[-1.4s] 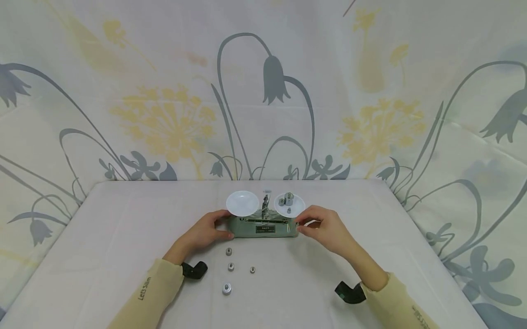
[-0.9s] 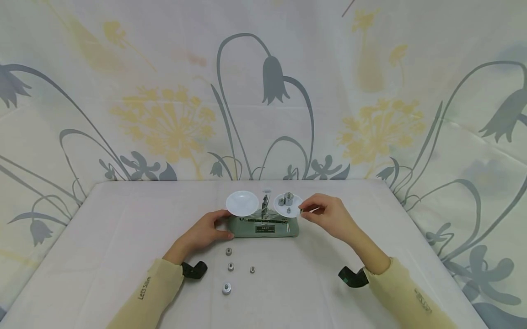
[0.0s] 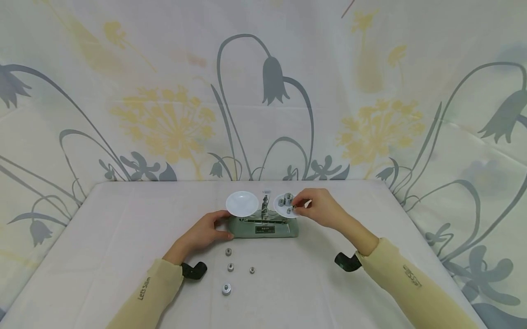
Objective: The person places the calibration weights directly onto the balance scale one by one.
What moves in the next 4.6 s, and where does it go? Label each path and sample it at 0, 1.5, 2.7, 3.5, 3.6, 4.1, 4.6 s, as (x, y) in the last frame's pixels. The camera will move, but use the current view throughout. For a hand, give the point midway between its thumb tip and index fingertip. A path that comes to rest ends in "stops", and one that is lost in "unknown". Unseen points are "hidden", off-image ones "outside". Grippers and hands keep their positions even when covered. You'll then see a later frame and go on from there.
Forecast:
left hand: (237, 225) (238, 225) (238, 224) (236, 221) (234, 222) (231, 231) (233, 247)
right hand: (295, 209) (309, 205) (295, 224) stops

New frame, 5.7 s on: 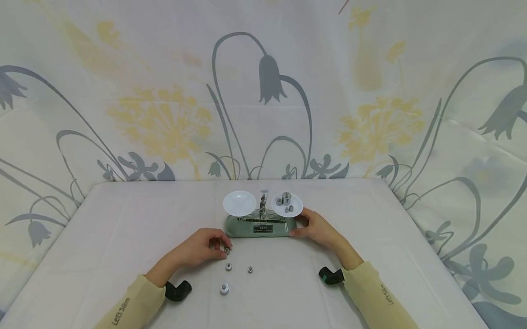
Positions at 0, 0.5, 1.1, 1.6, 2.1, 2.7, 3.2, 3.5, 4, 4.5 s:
small steel calibration weight: (226, 250) (227, 251) (227, 248) (224, 241) (222, 231) (224, 215) (226, 205) (228, 201) (234, 200) (236, 202)
left hand: (232, 251) (232, 250) (232, 248) (228, 240) (225, 230) (227, 215) (231, 207) (233, 204) (237, 202) (240, 204)

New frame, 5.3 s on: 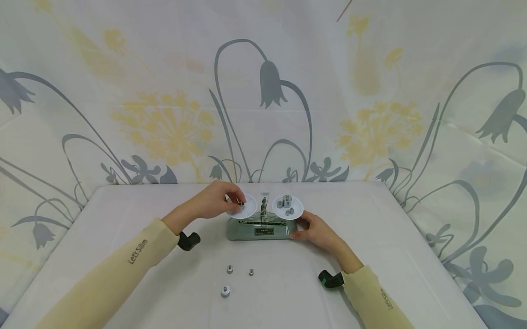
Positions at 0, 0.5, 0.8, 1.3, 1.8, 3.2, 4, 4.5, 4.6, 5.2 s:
small steel calibration weight: (230, 269) (230, 269) (230, 269) (230, 269) (230, 269) (230, 269) (232, 268) (231, 266) (230, 264) (224, 251)
left hand: (245, 206) (248, 205) (247, 203) (239, 205) (226, 221) (235, 269) (236, 268) (235, 264) (235, 262) (228, 251)

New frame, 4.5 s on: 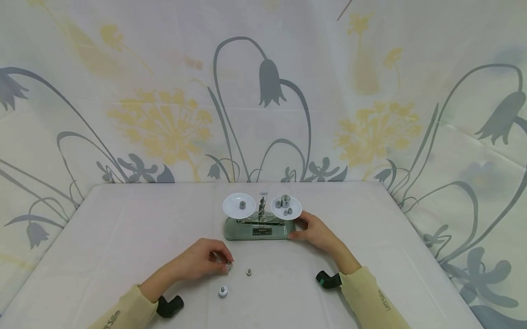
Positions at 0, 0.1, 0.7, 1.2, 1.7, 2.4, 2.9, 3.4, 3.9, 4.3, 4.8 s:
small steel calibration weight: (229, 266) (228, 264) (221, 251) (217, 238) (215, 230) (221, 215) (228, 207) (236, 207) stops
left hand: (233, 264) (233, 262) (226, 251) (222, 239) (221, 230) (226, 215) (233, 208) (240, 208) stops

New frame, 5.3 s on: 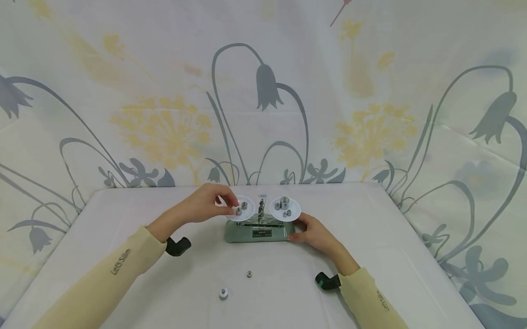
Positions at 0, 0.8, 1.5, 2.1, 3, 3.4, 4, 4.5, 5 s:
larger steel calibration weight: (223, 293) (223, 293) (223, 293) (223, 293) (225, 292) (226, 290) (222, 280) (217, 261) (214, 249)
left hand: (238, 210) (217, 227) (220, 257) (227, 286) (231, 294) (231, 291) (227, 279) (221, 262) (218, 250)

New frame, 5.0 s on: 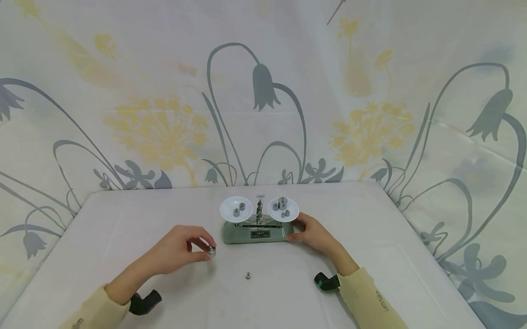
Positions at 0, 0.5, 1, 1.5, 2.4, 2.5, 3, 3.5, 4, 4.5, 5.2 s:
larger steel calibration weight: (212, 251) (211, 240) (218, 230) (223, 222) (230, 212) stops
left hand: (216, 252) (216, 241) (222, 230) (227, 222) (234, 213) (234, 213) (235, 213) (237, 213) (231, 209) (218, 215) (230, 251)

